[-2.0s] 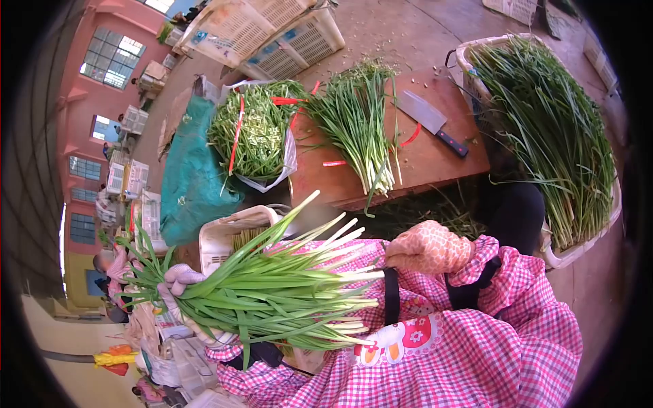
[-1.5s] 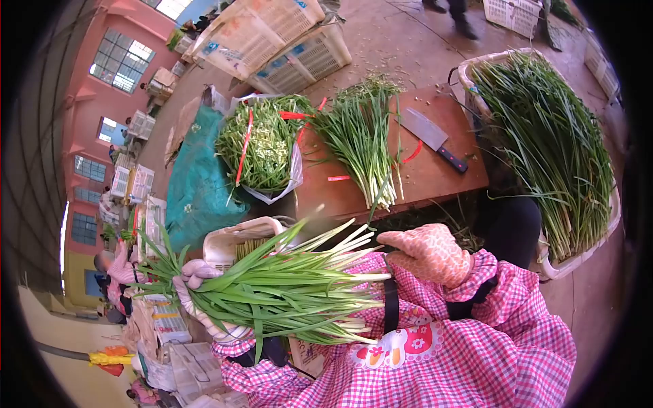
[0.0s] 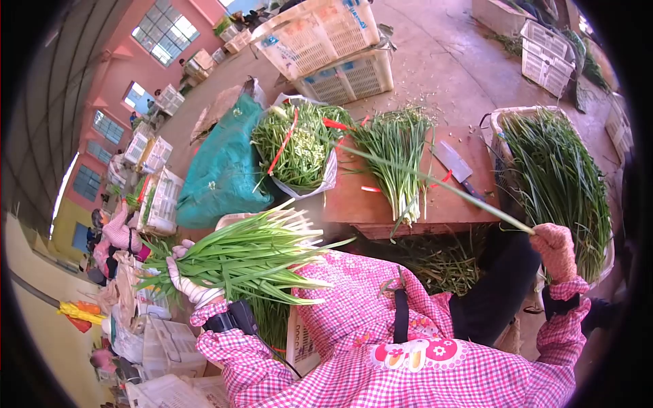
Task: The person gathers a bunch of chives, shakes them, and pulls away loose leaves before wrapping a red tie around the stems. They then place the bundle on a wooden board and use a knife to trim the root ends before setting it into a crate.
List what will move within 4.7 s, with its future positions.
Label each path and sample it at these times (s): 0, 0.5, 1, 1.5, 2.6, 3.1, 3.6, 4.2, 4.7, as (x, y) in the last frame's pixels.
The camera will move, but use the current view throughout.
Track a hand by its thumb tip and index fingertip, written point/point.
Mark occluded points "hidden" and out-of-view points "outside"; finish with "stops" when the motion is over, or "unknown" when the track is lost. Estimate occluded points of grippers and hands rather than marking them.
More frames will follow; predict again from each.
bunch of green chives: (243, 257) (236, 263) (263, 248) (288, 246) (286, 250) (286, 250) (294, 247) (301, 243) (286, 251)
left hand: (172, 255)/(178, 250) (165, 260)/(169, 256) (184, 238)/(194, 227) (217, 220)/(229, 219) (216, 233)/(227, 234) (209, 242)/(216, 237) (210, 236)/(217, 230) (214, 224)/(220, 226) (190, 237)/(196, 235)
right hand: (532, 241)/(533, 235) (493, 267)/(497, 255) (398, 276)/(397, 263) (380, 272)/(381, 262) (443, 263)/(446, 261) (377, 268)/(364, 270) (385, 295)/(377, 306) (451, 299)/(449, 305) (413, 256)/(406, 251)

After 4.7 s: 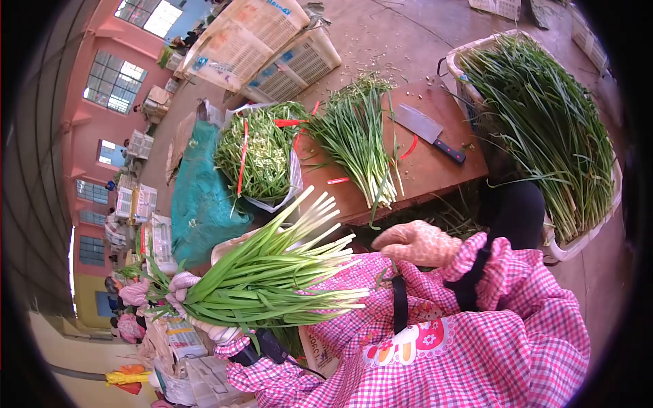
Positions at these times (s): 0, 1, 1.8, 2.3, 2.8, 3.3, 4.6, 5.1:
bunch of green chives: (260, 280) (219, 298) (222, 296) (233, 296) (249, 292) (243, 301) (251, 309) (245, 318)
left hand: (169, 297)/(174, 293) (145, 311)/(147, 294) (149, 313)/(151, 302) (151, 304)/(159, 299) (161, 306)/(171, 302) (169, 312)/(177, 311) (167, 315)/(182, 317) (162, 336)/(173, 334)
right hand: (386, 255)/(379, 249) (437, 236)/(424, 217) (433, 254)/(431, 245) (320, 313)/(319, 310) (329, 311)/(331, 313) (419, 308)/(422, 316) (364, 263)/(357, 258) (428, 252)/(419, 239)

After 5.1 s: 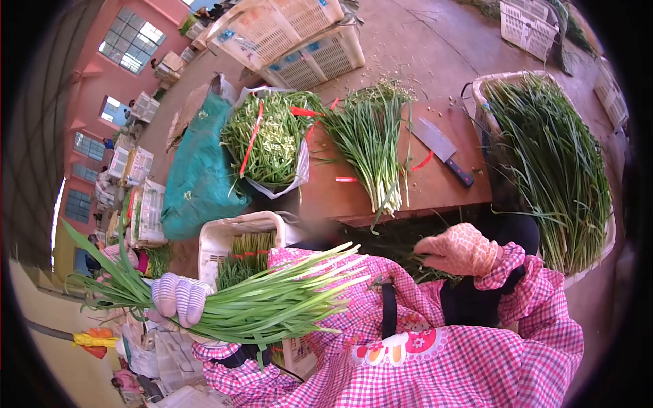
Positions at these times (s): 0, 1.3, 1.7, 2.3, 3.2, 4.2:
bunch of green chives: (245, 306) (210, 219) (310, 165) (443, 147) (357, 185) (278, 232)
left hand: (152, 315)/(164, 314) (225, 196)/(235, 195) (408, 198)/(385, 189) (359, 232)/(340, 183) (337, 229)/(347, 206) (268, 214)/(276, 194)
right hand: (430, 265)/(423, 251) (336, 319)/(334, 220) (339, 260)/(360, 172) (408, 210)/(403, 191) (355, 271)/(343, 250) (413, 187)/(403, 151)

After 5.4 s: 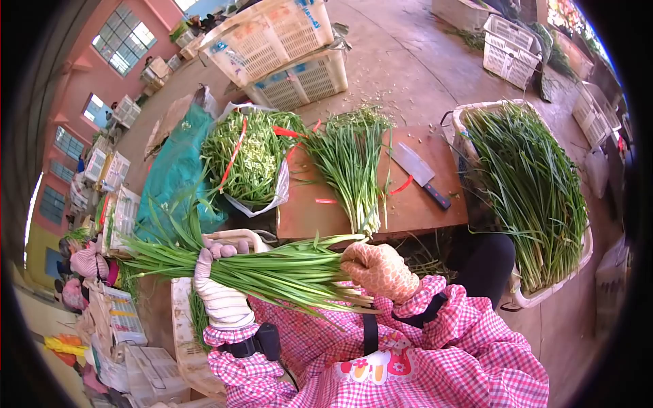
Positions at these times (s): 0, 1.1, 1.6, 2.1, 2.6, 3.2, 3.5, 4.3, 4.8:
bunch of green chives: (260, 270) (263, 270) (261, 275) (262, 271) (261, 273) (260, 267) (239, 277) (253, 289) (235, 285)
left hand: (203, 250)/(209, 242) (202, 256)/(210, 254) (199, 263)/(204, 251) (202, 267)/(201, 261) (214, 262)/(209, 261) (214, 247)/(213, 241) (172, 269)/(171, 260) (177, 272)/(179, 280) (156, 268)/(159, 261)
right hand: (345, 267)/(344, 261) (357, 291)/(358, 295) (347, 271)/(344, 262) (348, 274)/(340, 268) (355, 258)/(343, 263) (395, 288)/(391, 297) (439, 293)/(434, 284) (342, 292)/(342, 284) (446, 263)/(440, 245)

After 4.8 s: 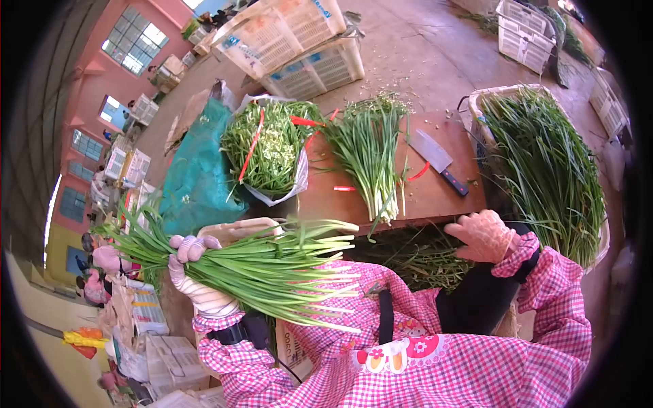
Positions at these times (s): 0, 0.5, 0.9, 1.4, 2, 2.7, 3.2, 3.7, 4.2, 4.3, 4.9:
bunch of green chives: (250, 270) (290, 259) (381, 190) (406, 169) (405, 200) (410, 187) (381, 193) (388, 212) (388, 218) (388, 219) (361, 186)
left hand: (174, 255)/(177, 248) (238, 216)/(252, 191) (353, 156)/(370, 150) (368, 242)/(405, 244) (390, 236)/(418, 240) (413, 253)/(422, 250) (367, 281)/(380, 262) (387, 295)/(391, 297) (388, 293)/(391, 296) (385, 291)/(391, 296) (367, 254)/(374, 258)
right hand: (461, 251)/(456, 232) (382, 308)/(351, 218) (377, 245)/(353, 224) (407, 185)/(392, 196) (425, 245)/(424, 239) (407, 265)/(415, 247) (432, 271)/(428, 255) (411, 250)/(406, 239) (403, 234)/(403, 239) (409, 234)/(410, 241) (439, 258)/(438, 253)

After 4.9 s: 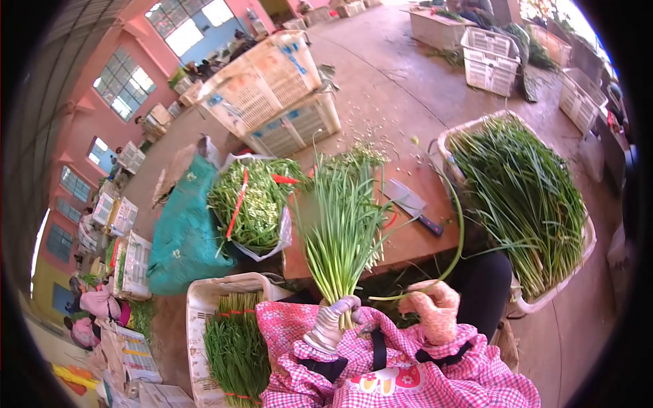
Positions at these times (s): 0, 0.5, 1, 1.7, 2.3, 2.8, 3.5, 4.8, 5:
bunch of green chives: (339, 240) (245, 234) (303, 257) (334, 269) (328, 271) (304, 278) (242, 260) (272, 277) (286, 270)
left hand: (349, 299)/(356, 302) (269, 305)/(267, 301) (313, 332)/(310, 327) (340, 339)/(341, 332) (335, 330)/(344, 332) (318, 323)/(330, 327) (262, 327)/(268, 319) (263, 360)/(261, 345) (260, 353)/(255, 334)
right hand: (413, 295)/(412, 291) (416, 308)/(416, 299) (343, 222)/(336, 208) (357, 200)/(357, 209) (408, 198)/(402, 206) (501, 173)/(486, 174) (392, 303)/(396, 300) (330, 258)/(327, 244) (357, 274)/(364, 271)

